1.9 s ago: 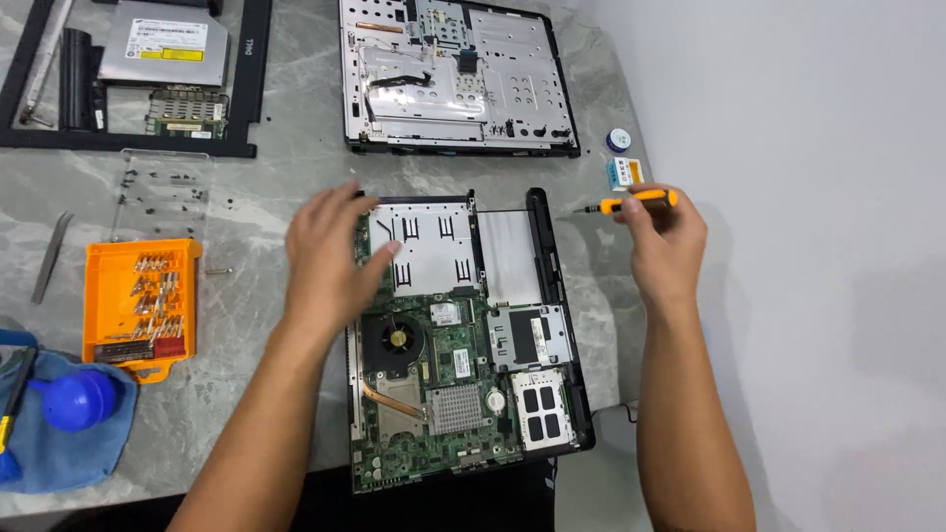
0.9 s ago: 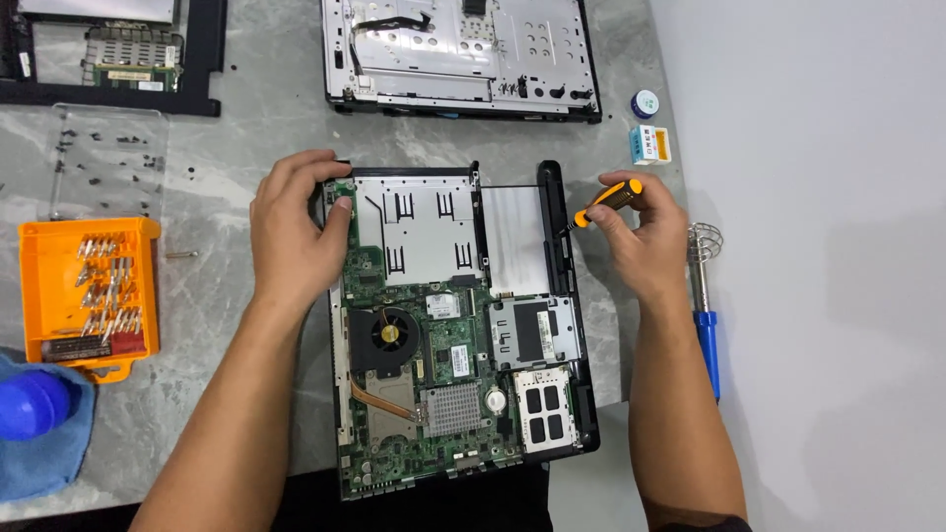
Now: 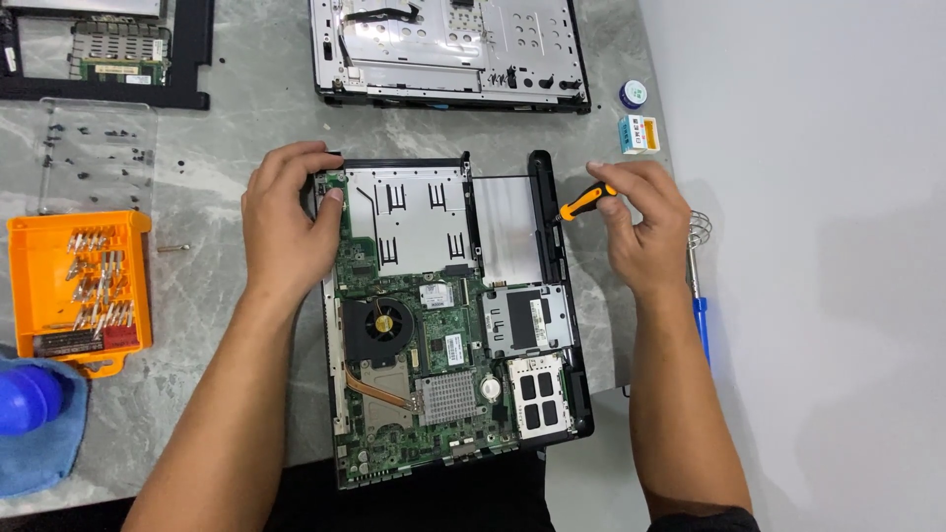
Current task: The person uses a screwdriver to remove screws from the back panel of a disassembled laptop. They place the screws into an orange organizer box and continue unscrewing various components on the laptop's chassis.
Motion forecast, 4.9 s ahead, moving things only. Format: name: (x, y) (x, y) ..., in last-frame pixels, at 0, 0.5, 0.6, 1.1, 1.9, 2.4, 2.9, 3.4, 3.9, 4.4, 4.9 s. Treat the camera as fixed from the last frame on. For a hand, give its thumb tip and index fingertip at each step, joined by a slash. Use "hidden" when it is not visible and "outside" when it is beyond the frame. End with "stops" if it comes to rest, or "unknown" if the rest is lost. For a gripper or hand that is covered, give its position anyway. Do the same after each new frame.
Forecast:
orange and black screwdriver: (585, 201) (584, 197) (583, 197) (586, 199) (590, 197) (636, 197) (595, 206) (551, 235) (335, 343) (356, 354) (364, 313)
laptop base with green motherboard: (449, 318) (450, 318) (449, 318) (449, 318) (450, 319) (456, 325) (446, 297) stops
silver screwdriver bit: (550, 223) (548, 222) (549, 223) (549, 225) (551, 228) (567, 195) (520, 192) (491, 194) (268, 302) (261, 294) (255, 286)
left hand: (333, 194)/(340, 163) (332, 194)/(339, 162) (332, 194)/(339, 162) (333, 193)/(338, 163) (331, 194)/(336, 164) (326, 185)/(321, 153) (221, 165)/(214, 152) (281, 236)/(287, 208) (262, 320)/(303, 296) (219, 329)/(236, 324) (270, 272)/(260, 269)
right hand: (598, 196)/(590, 164) (603, 186)/(600, 172) (597, 188)/(600, 172) (591, 190)/(605, 176) (592, 198)/(597, 170) (667, 206)/(665, 179) (634, 216)/(622, 194) (575, 250)/(579, 241) (348, 360)/(341, 331) (373, 366)/(362, 340) (382, 335)/(376, 305)

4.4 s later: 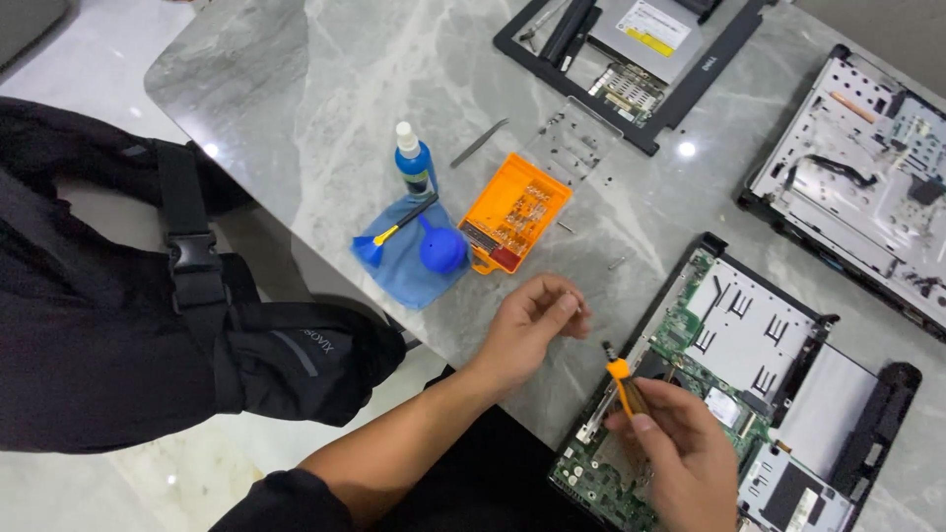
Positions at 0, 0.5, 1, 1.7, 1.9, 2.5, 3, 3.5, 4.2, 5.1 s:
orange and black screwdriver: (628, 392) (669, 371) (681, 391) (677, 393) (680, 394) (674, 394) (678, 401) (668, 390) (667, 368) (701, 410)
silver screwdriver bit: (611, 299) (604, 290) (598, 282) stops
silver screwdriver bit: hidden hidden hidden hidden hidden hidden hidden hidden (609, 256) (743, 366)
left hand: (572, 300)/(578, 305) (601, 284)/(594, 276) (581, 305)/(590, 283) (508, 216)/(511, 196) (522, 203)/(523, 195) (529, 208)/(525, 204) (525, 207)/(524, 208) (536, 194)/(531, 202) (612, 262)/(608, 253) (747, 389)/(759, 329)
right hand: (641, 414)/(637, 386) (676, 400)/(680, 373) (690, 418)/(698, 390) (686, 416)/(694, 391) (692, 421)/(695, 394) (690, 422)/(691, 394) (693, 432)/(694, 402) (684, 416)/(685, 388) (680, 393)/(680, 365) (703, 451)/(726, 411)

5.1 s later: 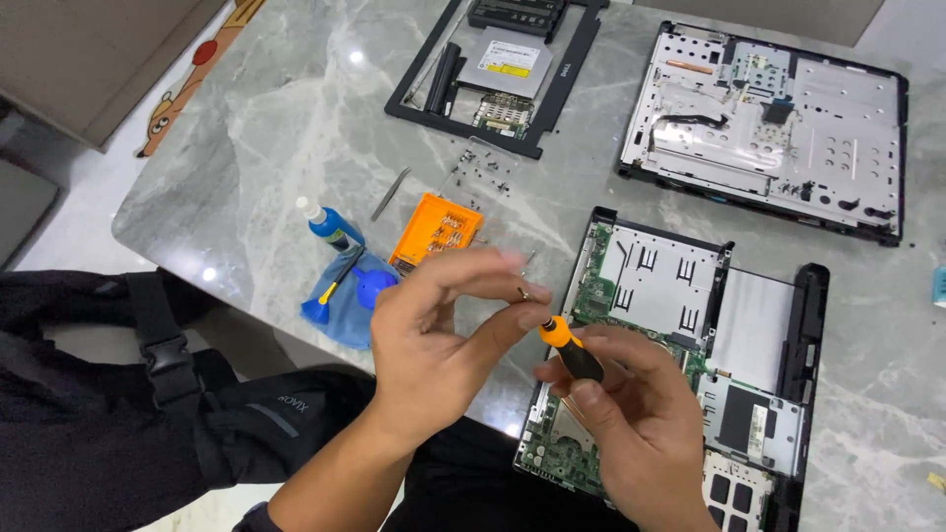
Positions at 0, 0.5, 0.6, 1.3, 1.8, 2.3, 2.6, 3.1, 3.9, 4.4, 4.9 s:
orange and black screwdriver: (572, 350) (610, 354) (614, 357) (703, 390) (910, 336) (894, 322) (891, 326) (888, 323) (865, 319) stops
silver screwdriver bit: (525, 296) (550, 311) (561, 325) (656, 342) (813, 339) (814, 337) (813, 338) (812, 334) (811, 334) (813, 333) (819, 332)
left hand: (543, 313)/(515, 264) (555, 319)/(546, 301) (559, 330)/(545, 316) (649, 341)/(647, 331) (641, 306)/(656, 274) stops
right hand: (582, 385)/(591, 345) (617, 384)/(623, 364) (638, 388)/(634, 368) (700, 409)/(717, 393) (915, 333)/outside (896, 316)/(929, 293) (890, 321)/(928, 304) (880, 317)/(919, 297) (844, 318)/(877, 297) (854, 317)/(881, 296) (862, 322)/(876, 290)

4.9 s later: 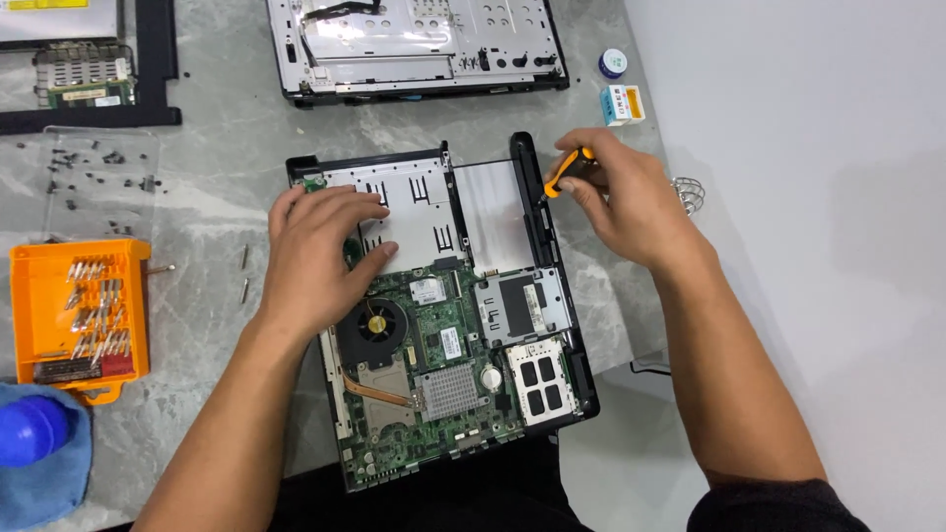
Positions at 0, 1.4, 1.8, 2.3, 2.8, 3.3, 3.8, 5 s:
right hand: (563, 180)/(561, 147) (585, 160)/(573, 139) (569, 160)/(577, 133) (574, 157)/(581, 131) (573, 162)/(589, 123) (581, 161)/(583, 133) (565, 171)/(578, 139) (585, 165)/(591, 134)

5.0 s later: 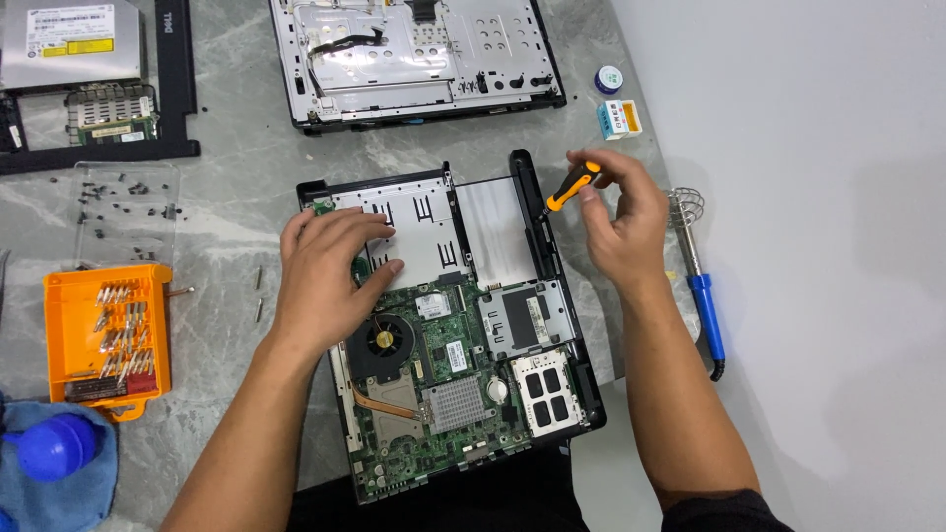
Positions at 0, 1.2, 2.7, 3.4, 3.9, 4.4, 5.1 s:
orange and black screwdriver: (572, 185) (575, 184) (633, 194) (492, 253) (457, 271) (449, 281) (469, 281)
silver screwdriver bit: (540, 219) (541, 218) (567, 196) (436, 240) (388, 260) (389, 279) hidden
left hand: (397, 264)/(391, 232) (398, 266)/(394, 233) (399, 262)/(394, 236) (405, 261)/(410, 231) (355, 286)/(359, 269) (241, 334)/(248, 334) (261, 328)/(266, 336)
right hand: (580, 179)/(584, 149) (580, 179)/(594, 146) (663, 196)/(675, 183) (522, 262)/(530, 246) (486, 277)/(495, 267) (478, 285)/(482, 273) (489, 258)/(478, 240)

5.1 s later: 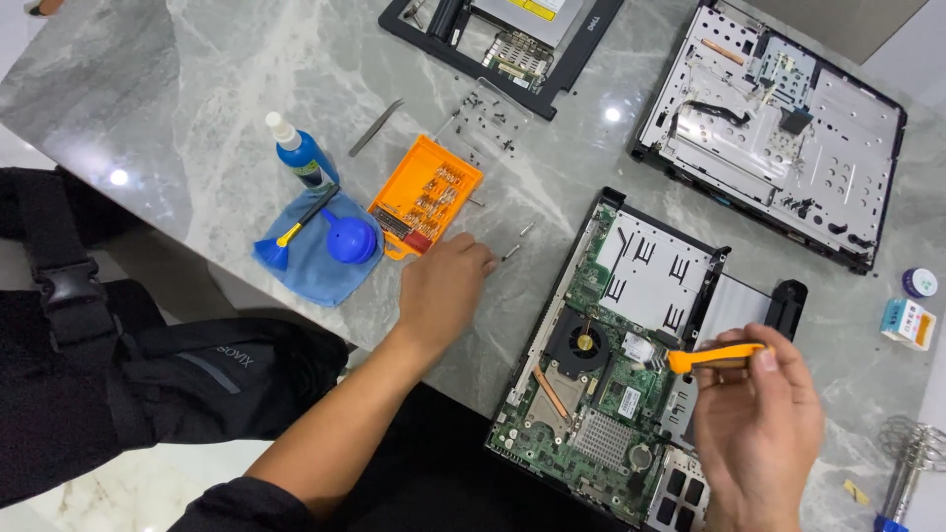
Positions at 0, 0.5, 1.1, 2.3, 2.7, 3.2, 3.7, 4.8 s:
orange and black screwdriver: (714, 356) (574, 237) hidden hidden hidden hidden (864, 315) (851, 354)
silver screwdriver bit: (510, 253) (510, 253) hidden (515, 216) (510, 217) (502, 207) stops
silver screwdriver bit: (525, 231) (525, 231) hidden hidden (507, 214) (499, 202) stops
left hand: (491, 263)/(486, 271) (467, 260)/(484, 218) (494, 247)/(517, 197) (494, 215)/(515, 159) (490, 288)/(493, 268) (494, 286)/(499, 268) (557, 360)/(558, 303) (577, 350)/(558, 289)
right hand: (755, 352)/(752, 331) (556, 254)/(543, 227) (521, 241)/(521, 234) (526, 216)/(518, 202) (515, 220)/(507, 214) (518, 209)/(508, 191) (898, 309)/(902, 292) (914, 359)/(883, 339)

